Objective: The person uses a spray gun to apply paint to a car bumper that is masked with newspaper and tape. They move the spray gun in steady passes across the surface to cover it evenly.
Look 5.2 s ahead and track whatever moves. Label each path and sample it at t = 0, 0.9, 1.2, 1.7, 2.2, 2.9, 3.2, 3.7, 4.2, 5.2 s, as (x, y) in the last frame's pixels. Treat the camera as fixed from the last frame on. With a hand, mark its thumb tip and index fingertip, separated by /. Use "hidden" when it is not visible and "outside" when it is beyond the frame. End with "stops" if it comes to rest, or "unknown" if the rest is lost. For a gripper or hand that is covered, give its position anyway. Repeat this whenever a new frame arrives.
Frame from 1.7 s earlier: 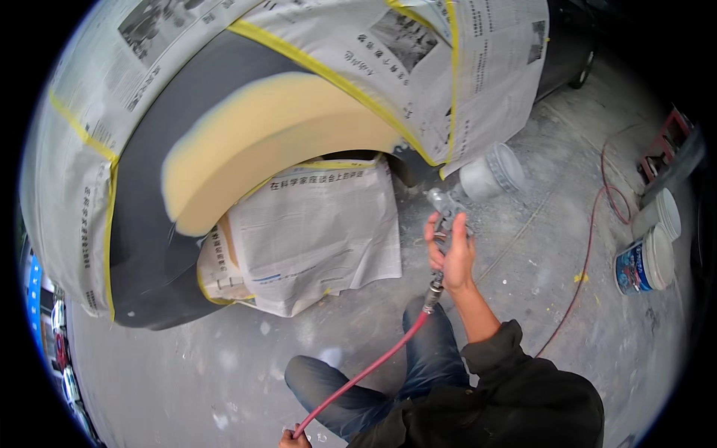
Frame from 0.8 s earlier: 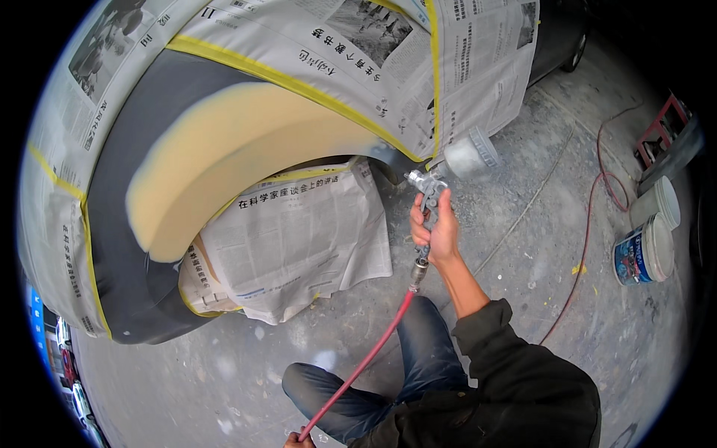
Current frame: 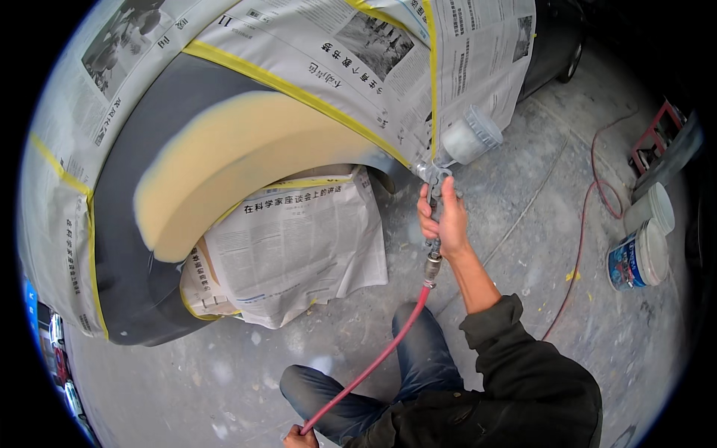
grey spray gun with paint cup: (438, 175) (436, 173) (421, 150) (392, 153) (256, 278) (288, 230) (345, 201) (411, 180) (384, 172) (184, 283)
red air hose: (375, 364) (385, 362) (390, 360) (392, 366) (349, 387) (351, 380) (364, 373) (378, 370) (372, 367) (368, 390)
left hand: (307, 426)/(305, 430) (315, 425)/(312, 425) (316, 422)/(312, 422) (320, 422)/(316, 437) (310, 439)/outside (308, 433)/(306, 447) (310, 429)/(307, 444) (308, 429)/(306, 440) (309, 430)/(307, 437) (312, 437)/outside
right hand: (453, 175)/(422, 193) (448, 175)/(427, 197) (435, 149)/(410, 180) (413, 156)/(380, 179) (258, 300)/(259, 295) (292, 244)/(296, 254) (348, 209)/(341, 228) (422, 184)/(403, 205) (385, 178)/(379, 203) (185, 296)/(221, 306)

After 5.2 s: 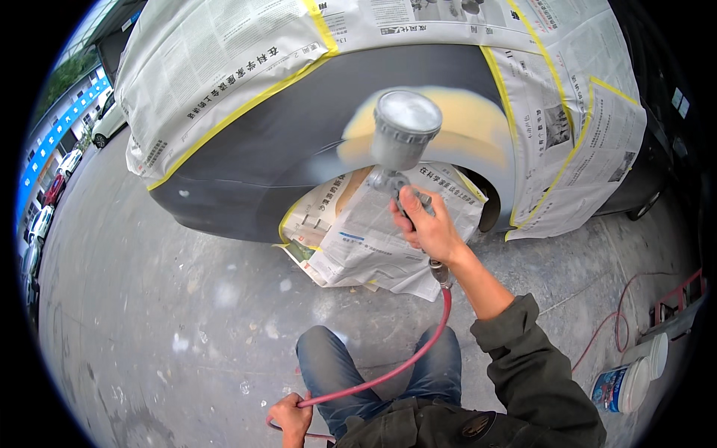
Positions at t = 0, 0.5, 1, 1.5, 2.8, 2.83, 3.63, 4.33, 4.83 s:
grey spray gun with paint cup: (394, 179) (486, 171) (549, 188) (508, 167) (498, 143) (508, 142) (526, 135) (438, 182) (414, 293)
red air hose: (392, 374) (410, 365) (423, 359) (417, 360) (432, 367) (434, 367) (446, 367) (427, 378) (443, 390)
left hand: (309, 395)/(299, 406) (312, 388)/(301, 399) (320, 381)/(306, 394) (314, 385)/(302, 398) (320, 386)/(306, 400) (322, 385)/(308, 397) (325, 384)/(311, 396) (349, 398)/(337, 394) (405, 283)/(396, 295)
right hand: (405, 187)/(398, 218) (498, 175)/(477, 203) (554, 192)/(533, 211) (518, 168)/(497, 195) (513, 139)/(495, 176) (520, 141)/(500, 176) (539, 131)/(521, 167) (445, 189)/(420, 207) (426, 296)/(408, 309)

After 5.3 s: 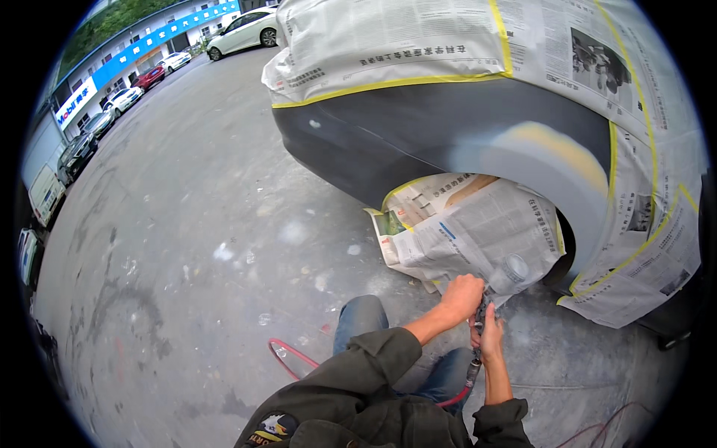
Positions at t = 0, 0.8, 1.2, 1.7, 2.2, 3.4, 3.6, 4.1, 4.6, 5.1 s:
grey spray gun with paint cup: (488, 297) (551, 275) (569, 184) (595, 176) (641, 215) (603, 156) (625, 177) (632, 191) (571, 142) (628, 162)
red air hose: (457, 398) (441, 393) (458, 375) (466, 366) (474, 375) (478, 365) (485, 372) (476, 362) (461, 360) (475, 357)
left hand: (471, 299)/(470, 296) (452, 333)/(451, 320) (371, 374)/(364, 369) (369, 364)/(362, 360) (368, 359)/(361, 355) (374, 353)/(359, 352) (383, 352)/(369, 352) (376, 348)/(364, 346) (367, 350)/(354, 350) (373, 348)/(361, 346)
right hand: (492, 301)/(471, 319) (554, 284)/(529, 294) (583, 192)/(555, 212) (611, 181)/(583, 203) (646, 220)/(623, 236) (618, 155)/(596, 182) (638, 180)/(616, 202) (640, 196)/(618, 214) (590, 143)/(566, 168) (642, 168)/(616, 185)

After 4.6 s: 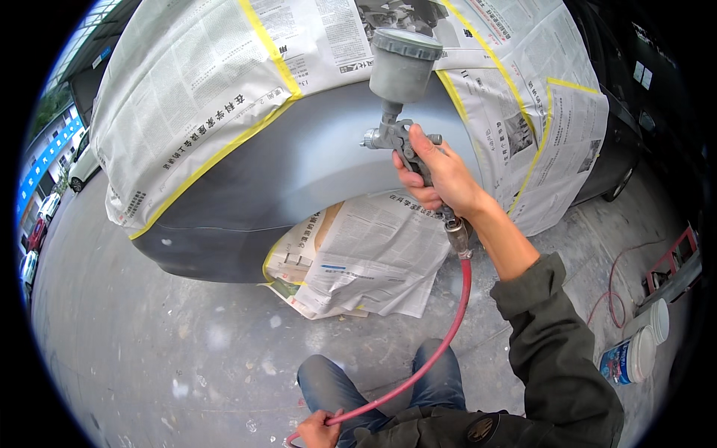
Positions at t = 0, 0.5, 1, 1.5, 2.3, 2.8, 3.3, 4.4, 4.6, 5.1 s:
grey spray gun with paint cup: (394, 132) (477, 107) (525, 131) (544, 176) (416, 132) (317, 165) (322, 185) (375, 198) (419, 206) (334, 234)
red air hose: (426, 366) (437, 355) (438, 362) (424, 373) (414, 364) (403, 370) (402, 379) (386, 383) (374, 381) (371, 388)
left hand: (339, 411)/(330, 416) (343, 406)/(333, 410) (343, 407)/(333, 411) (325, 412)/(317, 414) (331, 415)/(320, 423) (323, 421)/(313, 429) (324, 423)/(314, 431) (314, 426)/(306, 432) (309, 425)/(300, 431) (311, 431)/(302, 438)
right hand: (417, 122)/(403, 162) (499, 104)/(474, 139) (541, 133)/(515, 157) (552, 177)/(525, 193) (425, 127)/(422, 170) (320, 165)/(339, 201) (328, 185)/(339, 216) (382, 209)/(378, 231) (422, 214)/(408, 231) (337, 242)/(339, 256)

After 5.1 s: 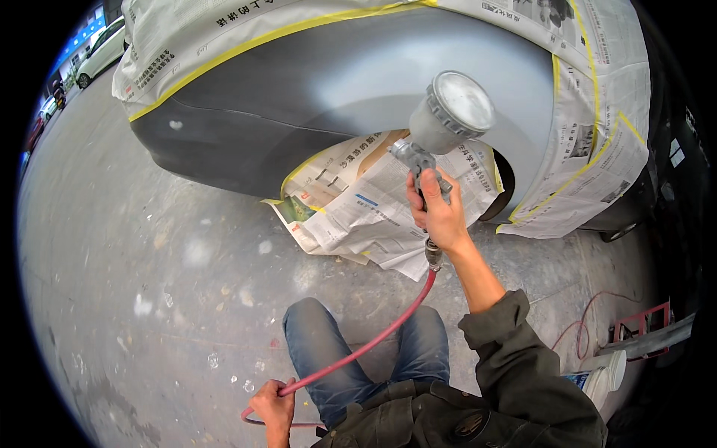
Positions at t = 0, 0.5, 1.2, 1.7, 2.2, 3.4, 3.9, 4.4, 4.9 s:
grey spray gun with paint cup: (421, 158) (512, 184) (467, 179) (457, 220) (415, 202) (508, 206) (517, 217) (514, 227) (521, 234)
red air hose: (370, 345) (365, 335) (364, 340) (354, 339) (334, 331) (359, 313) (360, 306) (364, 308) (368, 318)
left hand: (292, 383)/(281, 391) (289, 379)/(280, 388) (290, 383)/(280, 391) (295, 387)/(289, 391) (301, 390)/(293, 394) (312, 375)/(303, 379) (317, 373)/(306, 380) (320, 375)/(307, 384) (310, 378)/(300, 384)
right hand: (429, 167)/(411, 186) (508, 194)/(484, 196) (471, 190)/(449, 197) (452, 232)/(437, 220) (396, 217)/(395, 210) (507, 213)/(487, 212) (516, 221)/(499, 220) (517, 231)/(498, 227) (524, 244)/(508, 234)

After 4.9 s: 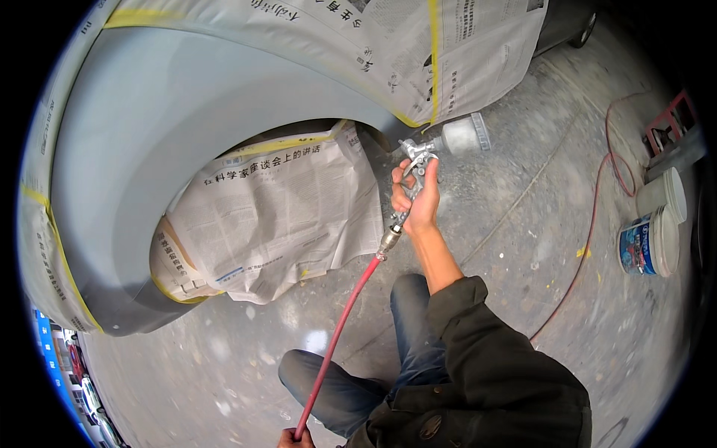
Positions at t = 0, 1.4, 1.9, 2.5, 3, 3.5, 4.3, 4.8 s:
grey spray gun with paint cup: (423, 151) (443, 151) (439, 162) (437, 146) (448, 141) (442, 148) (379, 98) (202, 162)
red air hose: (334, 342) (379, 323) (376, 325) (370, 341) (382, 330) (378, 334) (371, 341) (377, 349)
left hand: (302, 426)/(300, 431) (331, 397)/(324, 400) (324, 394)/(319, 397) (306, 407)/(303, 410) (316, 401)/(312, 404) (311, 402)/(308, 405) (309, 416)/(308, 418) (319, 422)/(315, 421)
right hand: (439, 161)/(405, 167) (445, 152)/(430, 171) (439, 162)/(425, 180) (445, 152)/(419, 170) (457, 144)/(435, 160) (448, 150)/(430, 168) (391, 97)/(369, 140) (210, 155)/(223, 193)

